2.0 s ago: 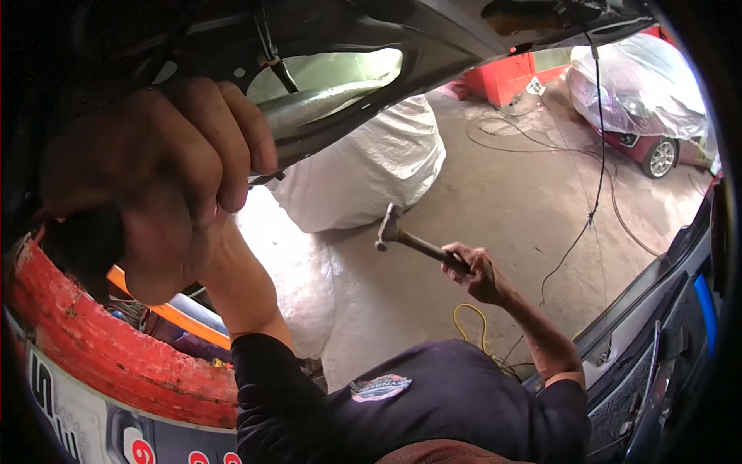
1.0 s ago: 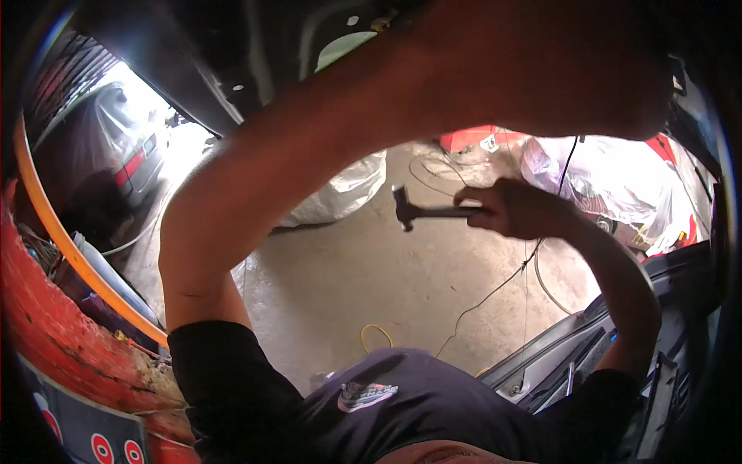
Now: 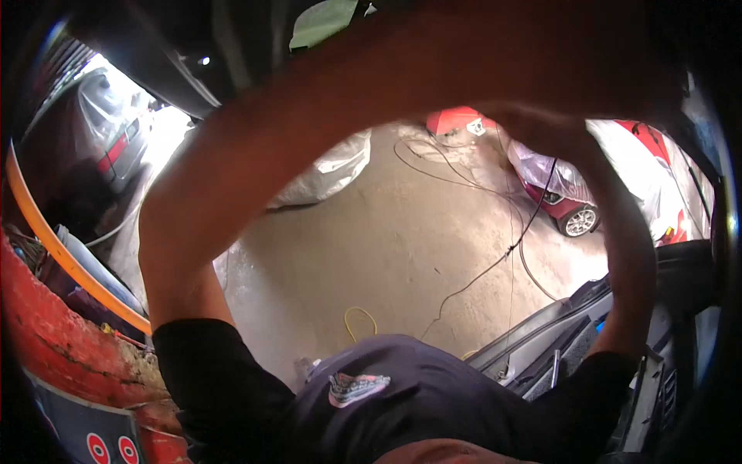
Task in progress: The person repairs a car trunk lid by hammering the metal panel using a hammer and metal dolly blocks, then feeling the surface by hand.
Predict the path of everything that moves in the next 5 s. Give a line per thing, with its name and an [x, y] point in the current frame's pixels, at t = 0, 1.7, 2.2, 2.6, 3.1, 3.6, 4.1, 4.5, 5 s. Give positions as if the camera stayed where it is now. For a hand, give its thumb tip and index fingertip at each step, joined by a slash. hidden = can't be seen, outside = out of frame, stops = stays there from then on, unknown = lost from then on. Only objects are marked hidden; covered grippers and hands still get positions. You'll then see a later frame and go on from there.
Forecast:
ball-peen hammer: hidden [434, 227] [441, 98] [445, 218] [436, 93] [430, 207] [398, 211] [413, 243] [403, 119]
right hand: [485, 178]/[485, 175] [487, 218]/[477, 212] [504, 141]/[481, 132] [496, 219]/[489, 206] [500, 205]/[480, 193] [481, 214]/[481, 204] [456, 212]/[440, 200] [462, 222]/[459, 211] [467, 197]/[453, 180]

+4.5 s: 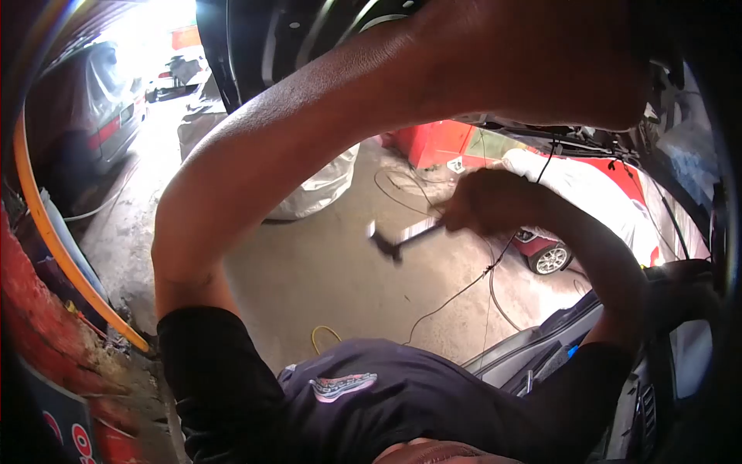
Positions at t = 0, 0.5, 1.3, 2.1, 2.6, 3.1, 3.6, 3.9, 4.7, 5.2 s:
ball-peen hammer: [415, 235] [419, 125] [440, 122] [433, 165] [458, 111] [440, 225] [425, 148] [425, 114] [428, 212] [433, 160]
long metal pry bar: hidden hidden hidden hidden hidden hidden hidden hidden [488, 89] [560, 88]
left hand: [600, 31]/[607, 36] [587, 18]/[595, 23] [593, 44]/[590, 48] [593, 46]/[588, 50] [590, 55]/[584, 61] [574, 42]/[568, 49] [568, 32]/[562, 43] [562, 28]/[556, 39] [628, 12]/[621, 26] unknown
right hand: [461, 217]/[457, 210] [466, 196]/[455, 181] [476, 162]/[475, 161] [478, 177]/[472, 162] [489, 153]/[483, 141] [484, 219]/[483, 212] [482, 158]/[478, 152] [472, 158]/[472, 148] [479, 197]/[466, 188] [474, 168]/[466, 155]

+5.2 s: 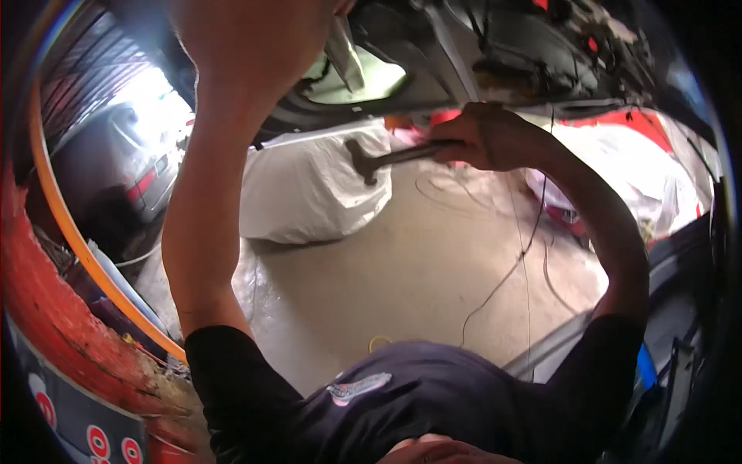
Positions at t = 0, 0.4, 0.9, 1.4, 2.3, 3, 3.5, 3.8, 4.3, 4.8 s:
ball-peen hammer: [400, 155] [405, 207] [344, 255] [301, 265] [326, 314] [296, 314] [291, 306] [295, 319] [299, 342] [289, 331]
long metal pry bar: [343, 56] [248, 117] [239, 225] [254, 217] [332, 298] [310, 304] [300, 292] [304, 305] [313, 331] [303, 320]
left hand: outside [32, 291]/[52, 270] [215, 227]/[202, 222] [260, 219]/[266, 213] [259, 117]/[289, 96] [408, 88]/[424, 91] [286, 96]/[316, 81] [267, 99]/[301, 79] [362, 134]/[371, 142] [348, 104]/[347, 110]
right hand: [440, 152]/[433, 142] [415, 233]/[425, 221] [336, 271]/[331, 254] [288, 273]/[289, 263] [311, 319]/[328, 316] [280, 315]/[294, 316] [277, 308]/[295, 312] [279, 322]/[296, 325] [278, 341]/[292, 347] [274, 330]/[289, 334]

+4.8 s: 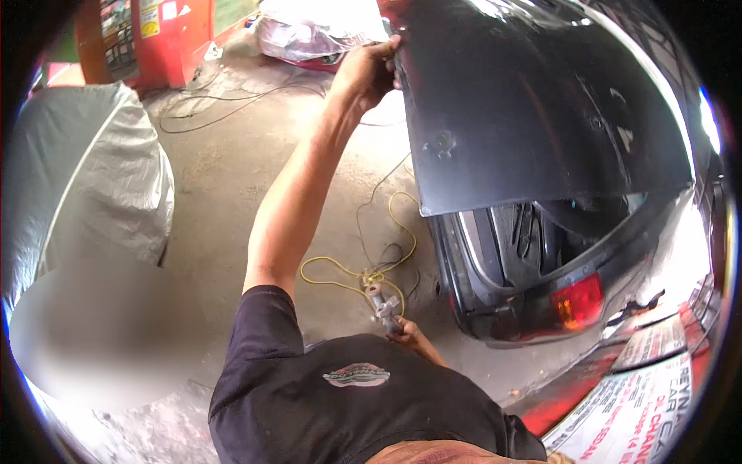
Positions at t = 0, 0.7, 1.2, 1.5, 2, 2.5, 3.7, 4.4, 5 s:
ball-peen hammer: [390, 318] [378, 303] [435, 284] [488, 300] [503, 291] [523, 246] [515, 233] [516, 233] [475, 243]
long metal pry bar: [379, 302] [395, 295] [450, 266] [484, 254] [521, 242] [508, 214] hidden hidden hidden
rectangular metal dolly block: hidden hidden hidden hidden hidden hidden hidden [448, 234] [335, 314]
left hand: [394, 37]/[401, 48] [389, 282]/[388, 296] [441, 272]/[437, 278] [473, 270]/[468, 265] [514, 260]/[510, 258] [507, 229]/[509, 227] [489, 158]/[489, 150] [452, 219]/[450, 233] [336, 297]/[336, 302]
right hand: [387, 334]/[386, 321] [398, 298]/[394, 286] [447, 280]/[448, 263] [484, 304]/[484, 300] [498, 291]/[499, 292] [519, 247]/[521, 252] [507, 236]/[517, 236] [512, 238]/[514, 239] [474, 245]/[469, 249]

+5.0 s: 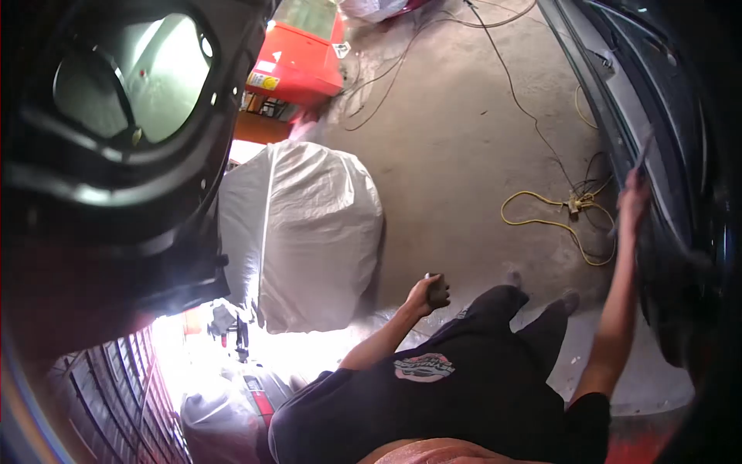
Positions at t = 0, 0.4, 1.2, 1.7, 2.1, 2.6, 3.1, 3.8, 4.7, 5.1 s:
ball-peen hammer: [640, 162] [492, 260] [443, 233] [401, 182] [421, 209] [386, 199] [370, 181] [373, 232] [351, 230] [320, 217]
rectangular metal dolly block: [437, 291] [418, 282] [395, 241] [372, 198] [361, 176] [367, 172] [344, 164] [290, 210] [285, 193] [211, 225]
left hand: [437, 274]/[442, 278] [419, 267]/[428, 272] [388, 222]/[401, 228] [364, 184]/[379, 188] [358, 167]/[370, 169] [369, 161]/[374, 166] [340, 152]/[350, 158] [274, 203]/[292, 192] [263, 179]/[277, 178] [198, 234]/[195, 215]
right hand: [635, 169]/[635, 173] [486, 271]/[487, 276] [437, 256]/[439, 259] [396, 203]/[402, 202] [411, 222]/[413, 224] [376, 215]/[379, 215] [362, 202]/[368, 200] [367, 254]/[371, 241] [344, 250]/[358, 232] [324, 245]/[329, 221]

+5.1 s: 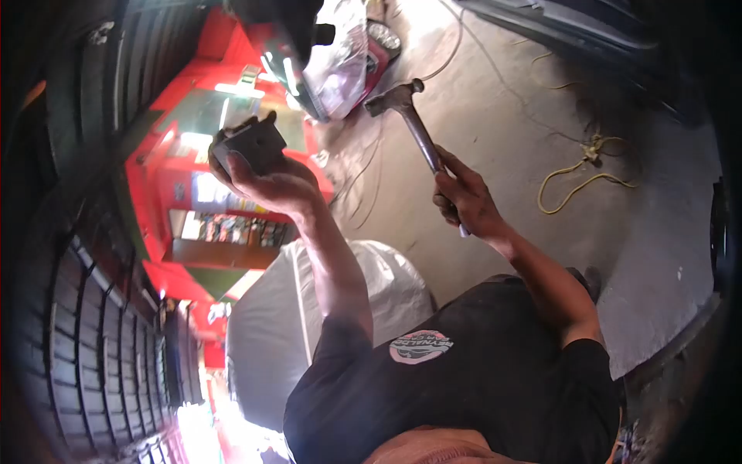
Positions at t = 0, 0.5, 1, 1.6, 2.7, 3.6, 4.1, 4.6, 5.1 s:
ball-peen hammer: [420, 136] [384, 123] [370, 93] [397, 99] [402, 89] [325, 108] [334, 83] [398, 91] [274, 111]
rectangular metal dolly block: [253, 148] [278, 94] [272, 100] [236, 100] [255, 83] [247, 83] [258, 73] stops
left hand: [228, 159]/[226, 134] [237, 96]/[246, 69] [249, 84]/[242, 58] [222, 87]/[196, 80] [212, 84]/[204, 53] [225, 75]/[212, 59] [218, 74]/[229, 48] [221, 74]/[223, 48] [225, 70]/[227, 46]
right hand: [440, 172]/[429, 151] [419, 161]/[395, 139] [382, 148]/[366, 121] [400, 142]/[393, 117] [400, 125]/[380, 110] [354, 119]/[340, 112] [344, 126]/[334, 114] [365, 117]/[358, 109] [297, 133]/[289, 122]

